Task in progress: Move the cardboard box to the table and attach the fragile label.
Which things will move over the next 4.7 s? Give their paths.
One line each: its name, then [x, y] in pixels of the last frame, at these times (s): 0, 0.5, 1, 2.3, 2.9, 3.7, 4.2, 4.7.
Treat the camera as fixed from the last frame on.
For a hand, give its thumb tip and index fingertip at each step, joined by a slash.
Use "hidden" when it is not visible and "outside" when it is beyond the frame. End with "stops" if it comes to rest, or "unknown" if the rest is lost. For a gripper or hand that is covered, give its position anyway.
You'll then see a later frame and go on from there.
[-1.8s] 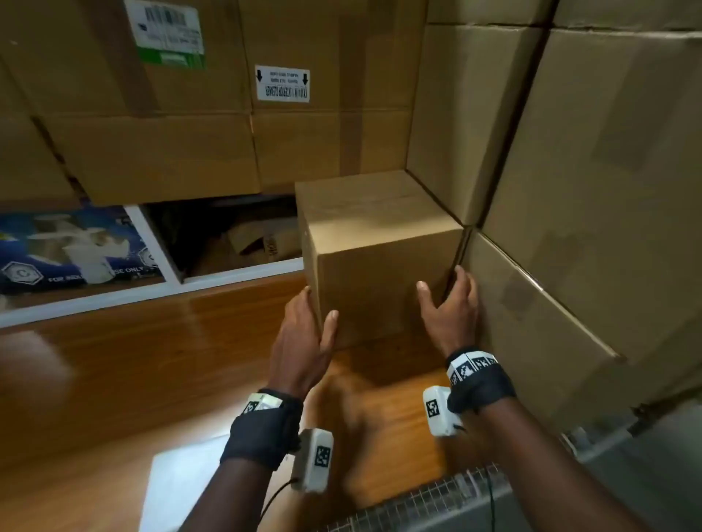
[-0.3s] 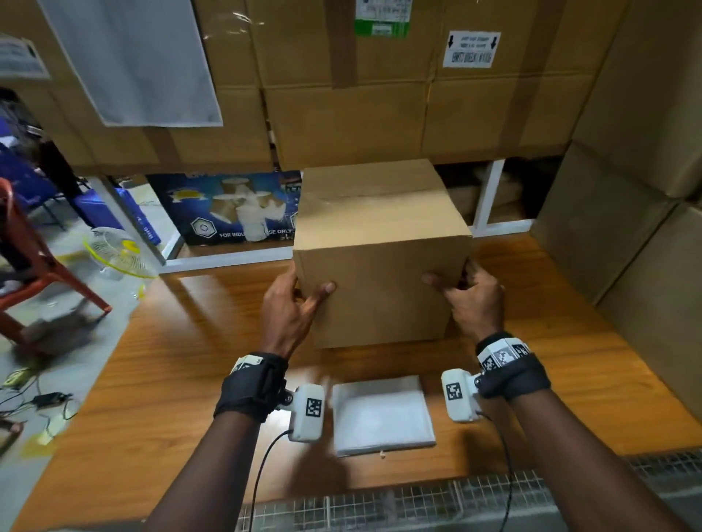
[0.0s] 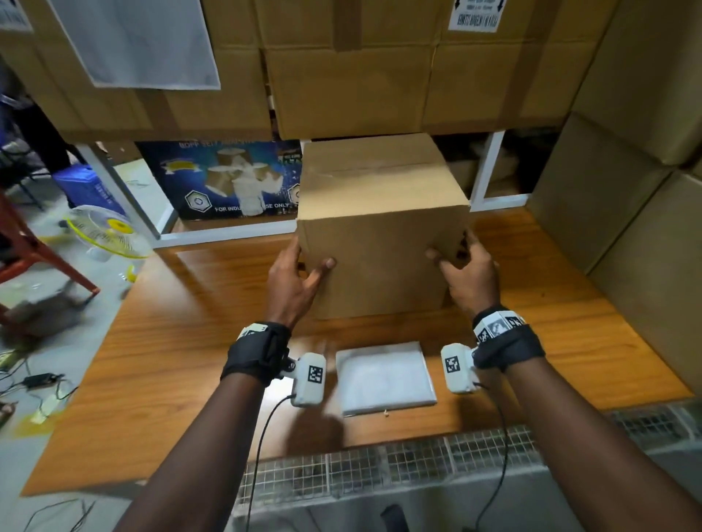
booklet of fragile label sheets: [384, 378] [387, 378] [437, 371] [449, 368] [444, 373] [431, 379] [434, 379] [434, 374]
left hand: [333, 259]/[307, 235] [363, 382]/[346, 375] [416, 389]/[395, 370] [428, 392]/[411, 389] [434, 332]/[434, 337] [416, 337]/[419, 347] [411, 343]/[422, 349] [398, 339]/[412, 344]
right hand: [430, 250]/[456, 228] [424, 379]/[433, 389] [463, 372]/[472, 371] [482, 357]/[484, 349] [446, 350]/[441, 333] [420, 348]/[417, 344] [434, 349]/[424, 338] [446, 341]/[442, 333]

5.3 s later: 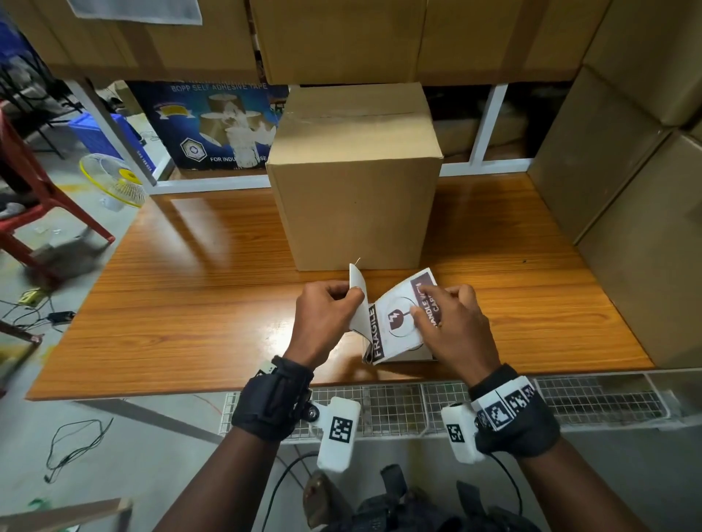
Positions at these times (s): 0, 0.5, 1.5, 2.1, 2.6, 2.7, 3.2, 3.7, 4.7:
booklet of fragile label sheets: [389, 321] [391, 326] [371, 333] [368, 335] [367, 334] [367, 334] [366, 338] [371, 339] [379, 335]
fragile label sticker: [407, 317] [422, 328] [422, 328] [422, 328] [411, 318] [414, 317] [430, 323] [471, 312] [507, 307]
left hand: [357, 289]/[369, 295] [343, 290]/[353, 299] [371, 328]/[373, 315] [372, 335]/[364, 312] [372, 335]/[361, 306] [369, 332]/[362, 308] [366, 326]/[364, 310] [371, 330]/[371, 303] [382, 329]/[377, 318]
right hand: [415, 307]/[422, 285] [374, 343]/[369, 318] [374, 340]/[369, 317] [378, 318]/[371, 305] [377, 319]/[367, 310] [376, 320]/[368, 310] [378, 307]/[377, 310] [401, 305]/[399, 305] [456, 282]/[454, 278]

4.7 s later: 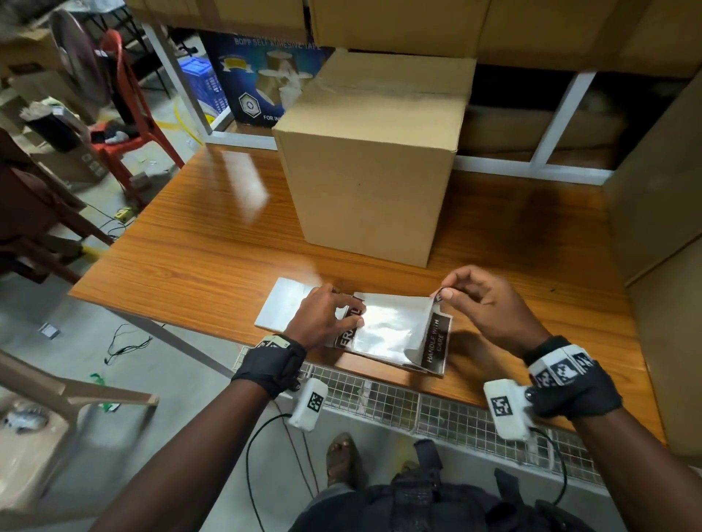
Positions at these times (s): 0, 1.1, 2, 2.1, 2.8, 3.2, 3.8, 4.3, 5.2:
fragile label sticker: [431, 335] [407, 276] [367, 203] [370, 198] [380, 190] [380, 190] [384, 190] [386, 191] [391, 190]
white label backing sheet: [389, 327] [402, 336] stops
left hand: [364, 320]/[364, 307] [377, 253]/[369, 238] [378, 166]/[370, 161] [381, 166]/[370, 162] [383, 152]/[369, 159] [382, 151]/[369, 158] [381, 148]/[365, 132] [390, 146]/[373, 131] [393, 161]/[376, 129]
right hand: [444, 293]/[443, 288] [449, 232]/[453, 228] [436, 171]/[445, 163] [438, 166]/[445, 164] [433, 160]/[441, 165] [432, 159]/[441, 164] [441, 160]/[463, 149] [420, 154]/[459, 141] [407, 181]/[441, 133]

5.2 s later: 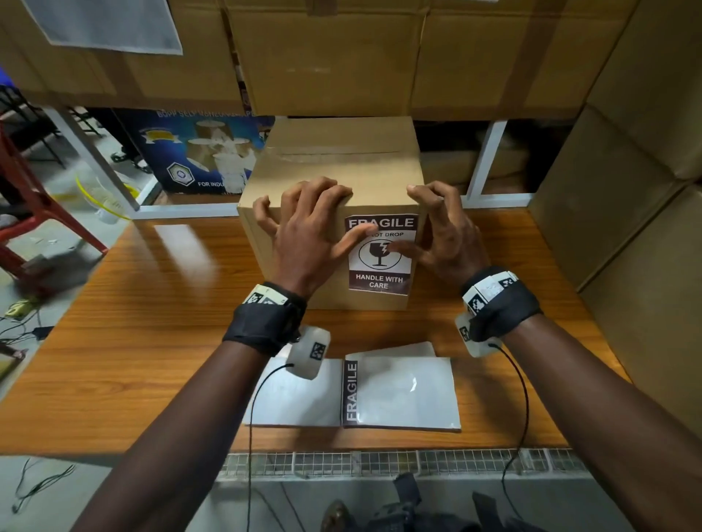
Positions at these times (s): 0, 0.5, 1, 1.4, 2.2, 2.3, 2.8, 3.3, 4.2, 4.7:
fragile label sticker: [381, 253] [381, 251] [384, 245] [384, 244] [385, 241] [385, 241] [386, 240] [386, 240] [387, 240] [374, 228]
left hand: [373, 224]/[345, 193] [356, 229]/[256, 197] [365, 252]/[261, 209] [374, 229]/[271, 207] [371, 245]/[270, 214] [375, 246]/[271, 214] [364, 273]/[283, 217] [366, 219]/[255, 205] [360, 209]/[249, 202] [295, 203]/[224, 184]
right hand: [390, 240]/[409, 190] [393, 225]/[434, 186] [391, 258]/[422, 206] [400, 236]/[421, 201] [389, 252]/[412, 230] [385, 261]/[411, 231] [403, 277]/[412, 238] [411, 235]/[411, 243] [406, 208]/[421, 248] [371, 234]/[391, 234]

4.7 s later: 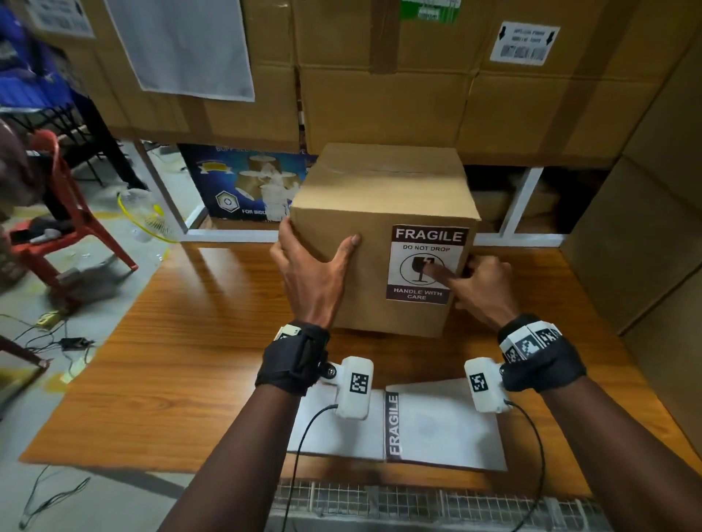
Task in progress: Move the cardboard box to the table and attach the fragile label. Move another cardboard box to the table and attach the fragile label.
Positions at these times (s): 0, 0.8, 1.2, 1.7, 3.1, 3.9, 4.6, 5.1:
brown cardboard box: [384, 233] [169, 237] [165, 237] [172, 234] [181, 232] stops
fragile label sticker: [424, 264] [202, 269] [186, 266] [185, 264] [171, 264] stops
white label backing sheet: [450, 424] [450, 424] hidden hidden [449, 428] [505, 425] [551, 431] [551, 431]
left hand: [357, 239]/[291, 218] [107, 268]/[38, 228] [99, 266]/[58, 233] [92, 263]/[69, 234] [373, 446]/[369, 432] [397, 439]/[391, 405] [461, 420]/[448, 389] outside
right hand: [427, 272]/[441, 271] [187, 274]/[209, 264] [170, 270]/[198, 268] [179, 268]/[205, 267] [499, 444]/[498, 436] [503, 432]/[503, 418] [600, 403]/[597, 382] outside

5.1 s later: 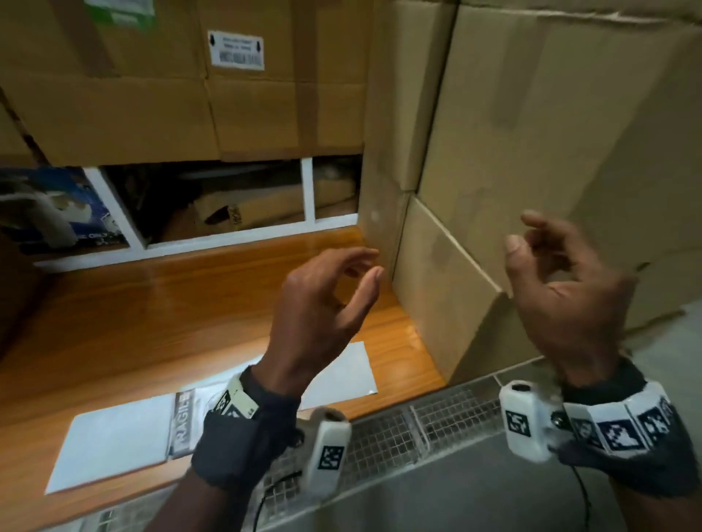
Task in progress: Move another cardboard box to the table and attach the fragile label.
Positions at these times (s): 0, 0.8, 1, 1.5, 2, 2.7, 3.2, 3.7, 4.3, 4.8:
brown cardboard box: hidden outside outside outside outside hidden [162, 153] [195, 243] stops
left hand: [379, 274]/[375, 254] outside outside outside outside unknown
right hand: [518, 239]/[525, 214] outside outside outside outside unknown

